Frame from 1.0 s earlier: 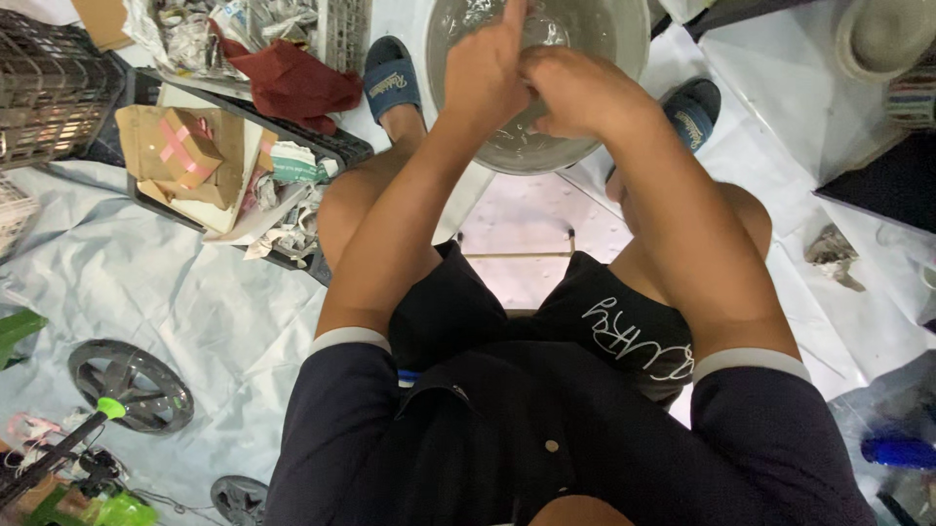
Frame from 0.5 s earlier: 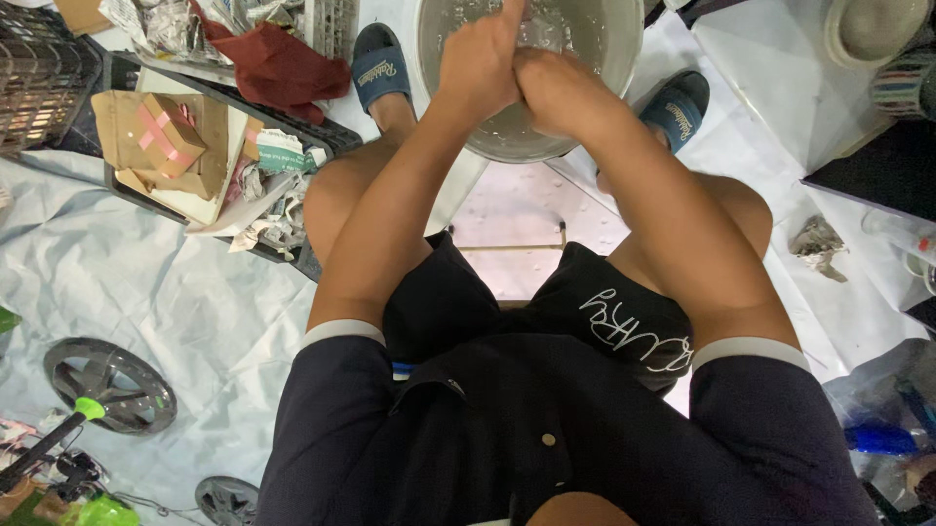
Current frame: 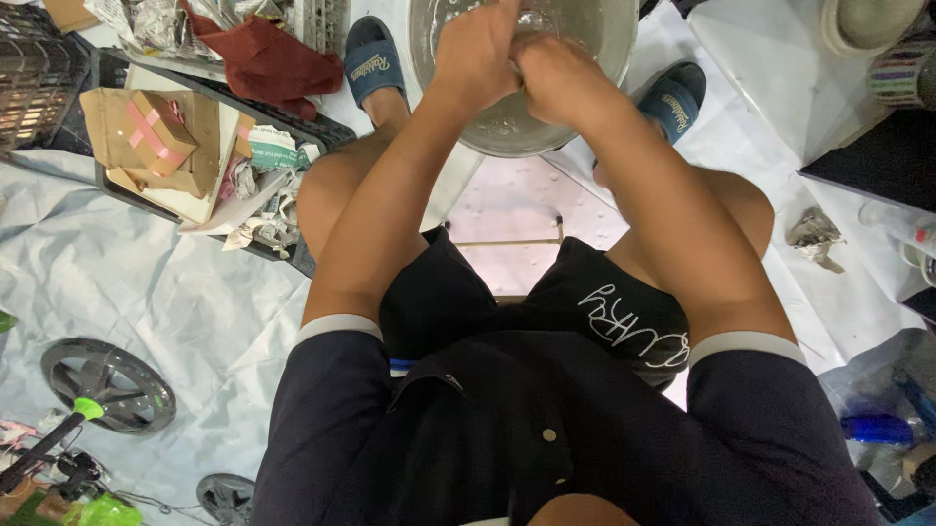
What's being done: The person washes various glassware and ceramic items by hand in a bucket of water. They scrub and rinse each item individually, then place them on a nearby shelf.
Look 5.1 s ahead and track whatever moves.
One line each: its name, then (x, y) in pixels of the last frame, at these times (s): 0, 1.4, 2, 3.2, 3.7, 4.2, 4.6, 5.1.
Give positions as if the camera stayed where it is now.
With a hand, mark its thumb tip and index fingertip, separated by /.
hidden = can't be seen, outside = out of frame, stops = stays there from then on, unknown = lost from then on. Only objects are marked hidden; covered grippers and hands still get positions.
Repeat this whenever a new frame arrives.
small clear drinking glass: (531, 29) (509, 52) (522, 43) (775, 36) outside outside outside outside
left hand: (512, 72)/(521, 9) (501, 88)/(491, 25) (497, 74)/(477, 44) (598, 123)/(618, 79) (590, 124)/(611, 76) (594, 120)/(612, 81) (611, 107)/(632, 66) (615, 107)/(629, 66)
right hand: (531, 84)/(514, 67) (563, 71)/(545, 34) (560, 61)/(553, 26) (781, 31)/(826, 7) outside (785, 16)/outside outside outside

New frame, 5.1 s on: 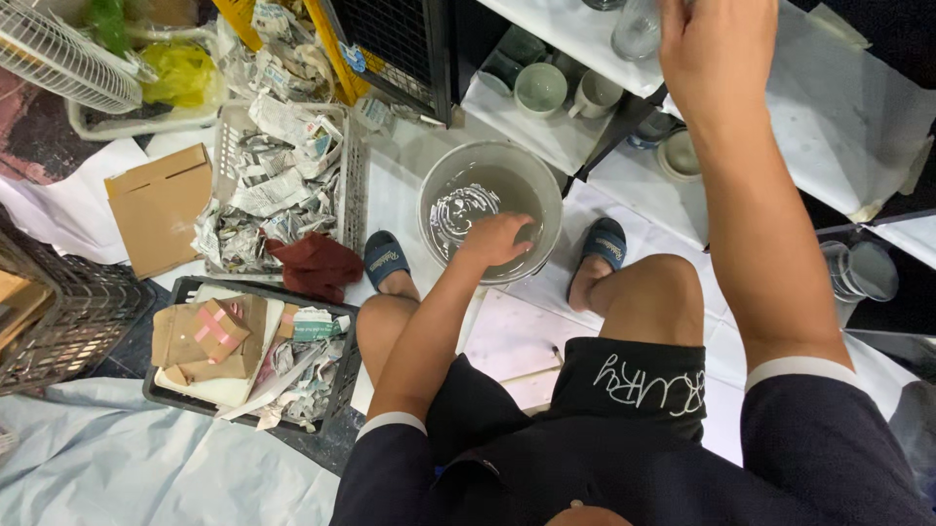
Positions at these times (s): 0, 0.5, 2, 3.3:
tall clear glass: hidden (533, 152) (460, 196) (454, 192)
left hand: (530, 246)/(529, 221) (492, 205)/(510, 163) (469, 209)/(451, 185) (465, 225)/(436, 172)
right hand: (667, 2)/(682, 1) (559, 165)/(567, 150) (476, 224)/(494, 193) (450, 231)/(455, 187)

